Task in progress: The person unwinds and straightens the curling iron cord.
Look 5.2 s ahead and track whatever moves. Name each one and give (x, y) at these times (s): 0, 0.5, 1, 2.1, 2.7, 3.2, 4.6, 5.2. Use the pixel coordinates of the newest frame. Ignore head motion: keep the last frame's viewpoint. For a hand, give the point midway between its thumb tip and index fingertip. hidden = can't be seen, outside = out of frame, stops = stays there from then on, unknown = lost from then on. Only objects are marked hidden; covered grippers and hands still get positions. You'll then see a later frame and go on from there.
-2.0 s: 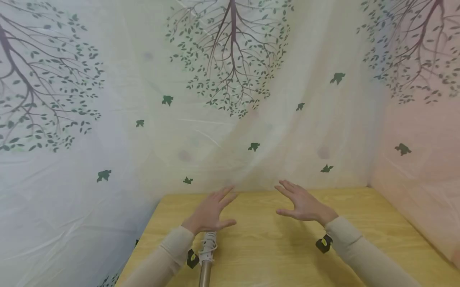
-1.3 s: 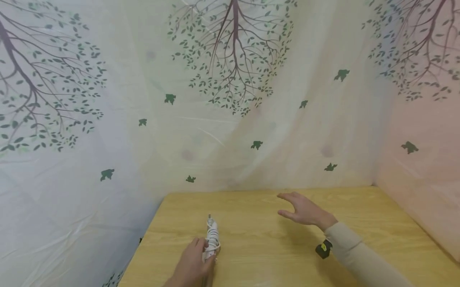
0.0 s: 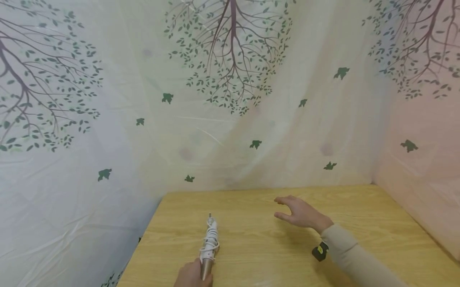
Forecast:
white curling iron with cord: (208, 254) (213, 249) (219, 244) (233, 236) (242, 232) (246, 231) (250, 217) (249, 211)
left hand: (208, 273) (208, 265) (213, 259) (224, 242) (231, 236) (236, 233) (240, 221) (239, 215)
right hand: (274, 207) (270, 211) (271, 216) (273, 219) (275, 221) (279, 223) (284, 203) (287, 191)

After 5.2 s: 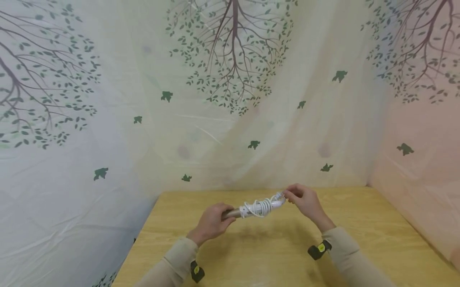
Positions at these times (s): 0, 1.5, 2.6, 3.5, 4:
white curling iron with cord: (246, 210) (245, 210) (245, 213) (241, 205) (239, 193)
left hand: (236, 215) (235, 214) (235, 215) (231, 209) (228, 198)
right hand: (284, 192) (285, 199) (283, 203) (282, 197) (278, 198)

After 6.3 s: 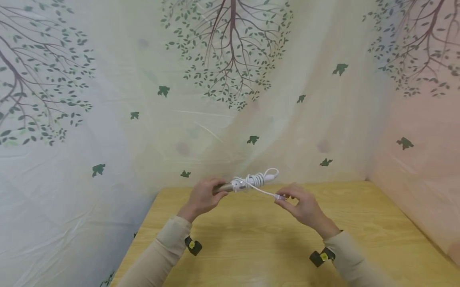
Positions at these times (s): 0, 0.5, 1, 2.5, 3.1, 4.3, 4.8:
white curling iron with cord: (238, 184) (238, 190) (238, 195) (239, 202) (238, 202) (235, 198) (232, 197)
left hand: (228, 189) (228, 195) (227, 200) (228, 206) (228, 206) (225, 203) (222, 202)
right hand: (277, 200) (283, 187) (288, 174) (298, 175) (301, 185) (304, 209) (305, 217)

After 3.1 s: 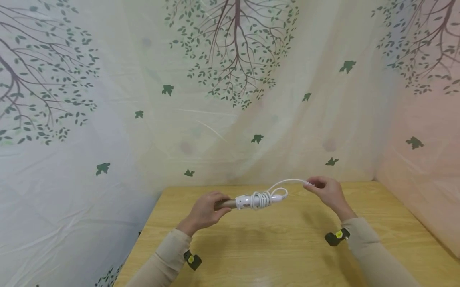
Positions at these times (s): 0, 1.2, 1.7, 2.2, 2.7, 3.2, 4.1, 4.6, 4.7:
right hand: (306, 184) (309, 209) (310, 218) (308, 228) (305, 235) (303, 238) (288, 217) (268, 215) (265, 215)

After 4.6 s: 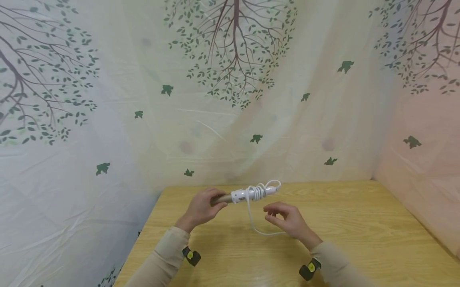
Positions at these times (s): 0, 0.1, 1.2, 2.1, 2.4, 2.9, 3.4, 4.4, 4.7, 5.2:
right hand: (267, 214) (264, 214) (256, 217) (267, 202) (269, 197) (275, 187) (279, 181) (284, 186) (285, 191) (285, 199)

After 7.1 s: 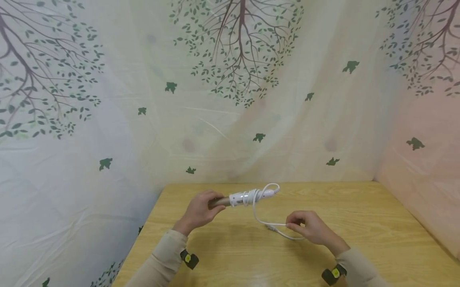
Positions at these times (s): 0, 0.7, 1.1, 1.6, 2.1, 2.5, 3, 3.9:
right hand: (287, 226) (288, 224) (291, 220) (292, 211) (293, 198) (294, 186) (295, 176) (299, 175)

